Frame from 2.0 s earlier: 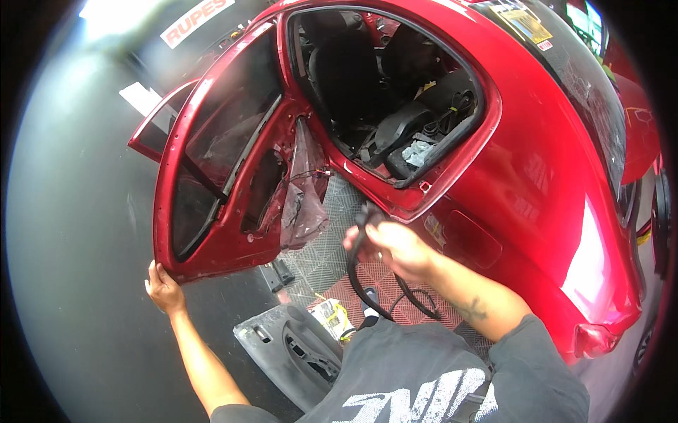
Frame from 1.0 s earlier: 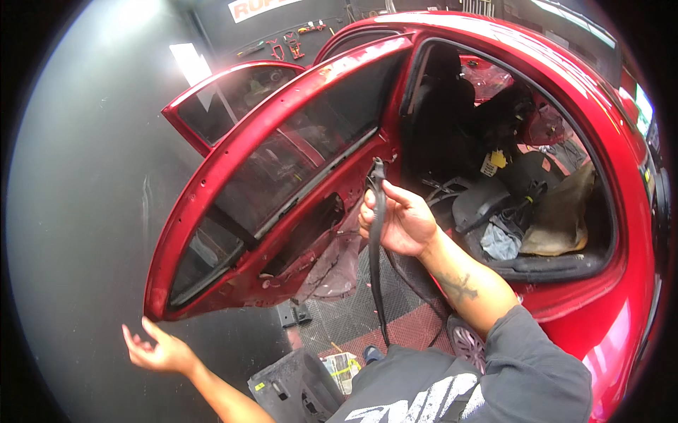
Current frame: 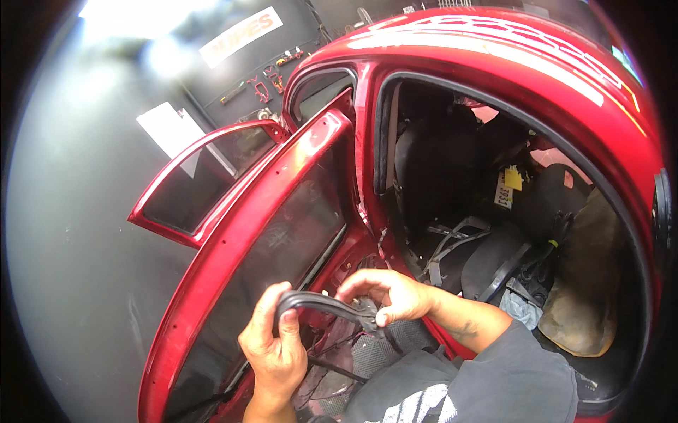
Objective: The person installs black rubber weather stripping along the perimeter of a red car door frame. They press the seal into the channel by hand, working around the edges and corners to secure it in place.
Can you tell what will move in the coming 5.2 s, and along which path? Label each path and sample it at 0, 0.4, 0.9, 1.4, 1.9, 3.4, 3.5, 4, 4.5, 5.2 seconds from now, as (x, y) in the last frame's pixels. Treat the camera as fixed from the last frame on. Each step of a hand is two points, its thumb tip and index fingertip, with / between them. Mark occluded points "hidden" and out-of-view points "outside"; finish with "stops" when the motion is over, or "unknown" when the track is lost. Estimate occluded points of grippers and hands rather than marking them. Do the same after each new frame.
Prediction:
black rubber weather strip: (326, 304) (360, 214) (343, 140) (389, 131) (356, 125) (303, 128) (304, 132) (301, 125) (307, 132) (300, 202)
left hand: (290, 305)/(282, 286) (326, 266)/(304, 240) (334, 177)/(323, 145) (414, 199)/(413, 156) (358, 171)/(351, 134) (289, 140)/(276, 147) (287, 150)/(274, 155) (291, 139)/(275, 140) (294, 147)/(278, 145) (295, 284)/(269, 256)
right hand: (384, 326)/(342, 291) (418, 187)/(391, 179) (364, 105)/(355, 105) (364, 106)/(357, 95) (361, 99)/(364, 96) (332, 119)/(324, 110) (332, 121)/(324, 112) (336, 118)/(329, 109) (337, 116)/(329, 109) (333, 147)/(331, 118)

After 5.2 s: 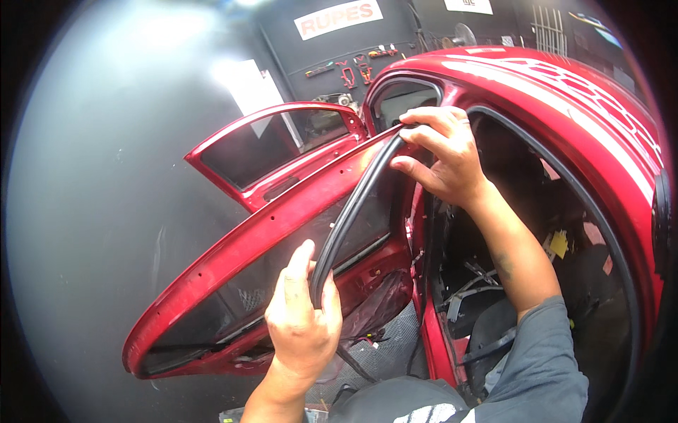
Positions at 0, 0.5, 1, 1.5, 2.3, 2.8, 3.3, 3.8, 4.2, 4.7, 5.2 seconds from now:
black rubber weather strip: (352, 206) (381, 212) (365, 201) (320, 213) (343, 172) (335, 157) (330, 180) (331, 160) (327, 159) (315, 168) (274, 132)
left hand: (321, 276)/(307, 245) (359, 300)/(370, 289) (326, 285)/(330, 260) (263, 284)/(266, 255) (248, 279)/(240, 255) (207, 235)/(202, 214) (231, 267)/(232, 259) (219, 256)/(216, 249) (217, 258)/(210, 243) (193, 196)/(204, 235) (180, 145)/(191, 173)
right hand: (400, 164)/(406, 137) (397, 169)/(395, 167) (400, 171)/(400, 162) (371, 184)/(373, 171) (434, 158)/(425, 152) (435, 136)/(423, 140) (430, 151)/(421, 138) (412, 164)/(414, 151) (409, 168)/(412, 157) (409, 158)/(410, 137) (370, 131)/(363, 121)

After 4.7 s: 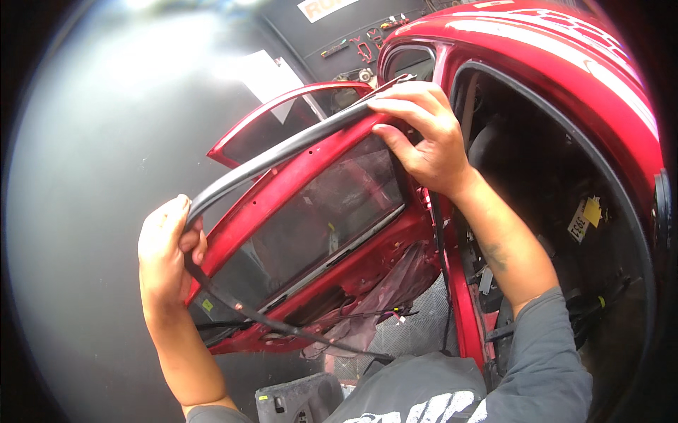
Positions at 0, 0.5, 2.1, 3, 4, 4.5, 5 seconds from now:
black rubber weather strip: (278, 153) (243, 128) (210, 252) (281, 221) (378, 215) (427, 199) (474, 196)
left hand: (181, 196)/(195, 225) (171, 155)/(182, 176) (172, 334)/(160, 303) (170, 412)/(156, 396) (339, 379)/(371, 370) (343, 362)/(374, 355) (368, 352)/(399, 345)
right hand: (384, 126)/(377, 104) (336, 106)/(330, 98) (364, 113)/(353, 104) (443, 77)/(439, 81) (362, 148)/(360, 129) (342, 127)/(379, 114) (406, 104)/(397, 97)

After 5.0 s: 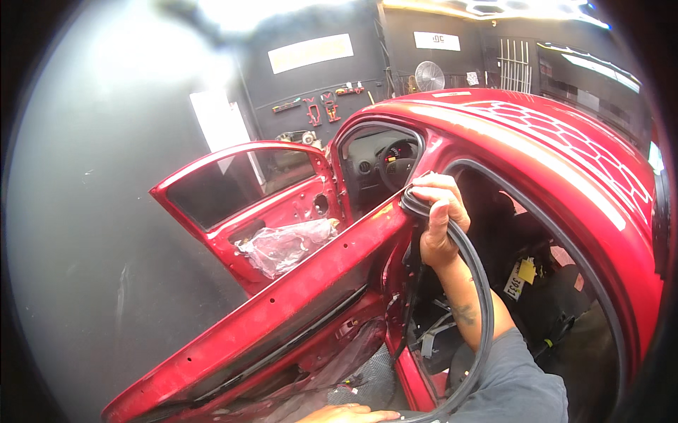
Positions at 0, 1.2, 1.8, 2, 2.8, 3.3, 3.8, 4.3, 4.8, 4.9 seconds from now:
black rubber weather strip: (483, 291) (507, 294) (484, 297) (479, 297) (487, 302) (502, 279) (489, 289) (495, 289) (508, 289) (509, 290)
left hand: outside/(400, 419) outside/(409, 416) outside/(399, 418) outside/(392, 421) outside/(385, 413) (386, 422)/(400, 403) outside/(404, 411) outside/(401, 414) outside/(409, 415) outside/(409, 414)
right hand: (439, 207)/(416, 193) (416, 205)/(405, 195) (415, 210)/(407, 204) (415, 211)/(409, 201) (420, 215)/(423, 204) (459, 181)/(451, 169) (421, 186)/(430, 174) (430, 200)/(424, 195) (454, 191)/(433, 184) (454, 192)/(434, 185)

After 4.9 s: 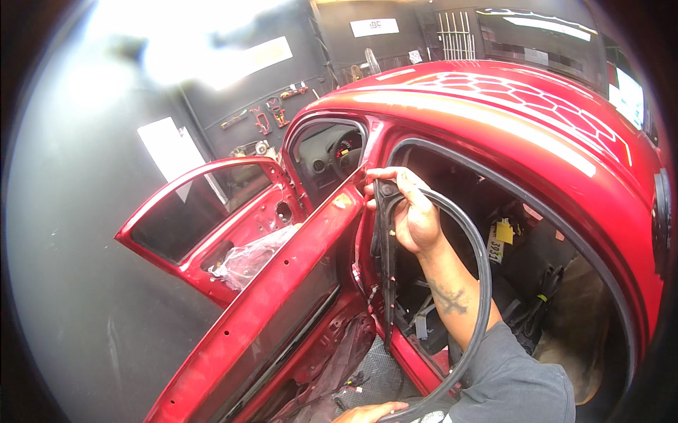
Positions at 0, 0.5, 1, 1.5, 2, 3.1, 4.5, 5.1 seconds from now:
black rubber weather strip: (483, 264) (337, 397) (360, 409) (353, 408) (355, 401) (358, 406) (347, 409) (346, 417)
left hand: outside/(411, 407) (325, 378)/(333, 363) (311, 415)/(321, 422) (314, 410)/(318, 420) (324, 407)/(324, 416) (323, 413)/(324, 422) (316, 421)/outside (318, 420)/outside
right hand: (402, 175)/(380, 173) (325, 389)/(302, 372) (360, 181)/(366, 168) (358, 180)/(362, 173) (358, 182)/(362, 178) (362, 179)/(364, 168) (364, 183)/(373, 174) (361, 184)/(370, 173)

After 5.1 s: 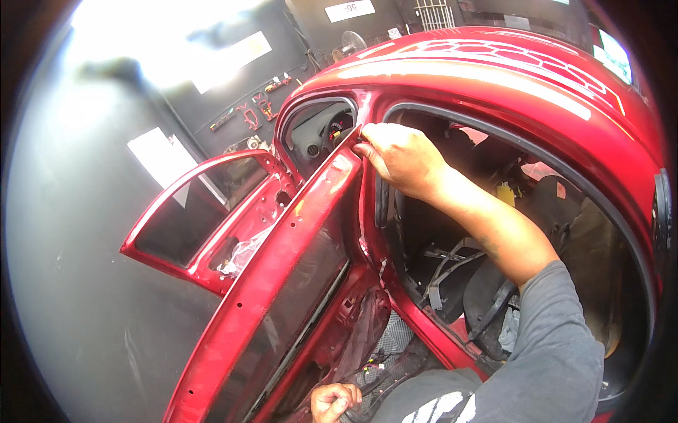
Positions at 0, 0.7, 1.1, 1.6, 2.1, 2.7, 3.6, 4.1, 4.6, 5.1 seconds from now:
black rubber weather strip: (373, 391) (350, 401) (360, 385) (375, 403) (376, 404) (356, 399) (357, 375) (358, 376) (353, 380) (367, 373)
left hand: (345, 399)/(347, 405) (325, 409)/(324, 416) (333, 395)/(339, 402) (360, 396)/(359, 399) (355, 398)/(359, 401) (343, 394)/(348, 401) (343, 382)/(347, 391) (342, 384)/(347, 393) (338, 389)/(344, 397) (370, 376)/(368, 369)
right hand: (359, 150)/(366, 139) (371, 151)/(380, 149) (412, 228)/(400, 228) (355, 176)/(357, 165) (343, 160)/(343, 155) (354, 159)/(352, 155) (351, 164)/(356, 159) (345, 163)/(360, 166) (363, 156)/(352, 152) (370, 360)/(364, 353)

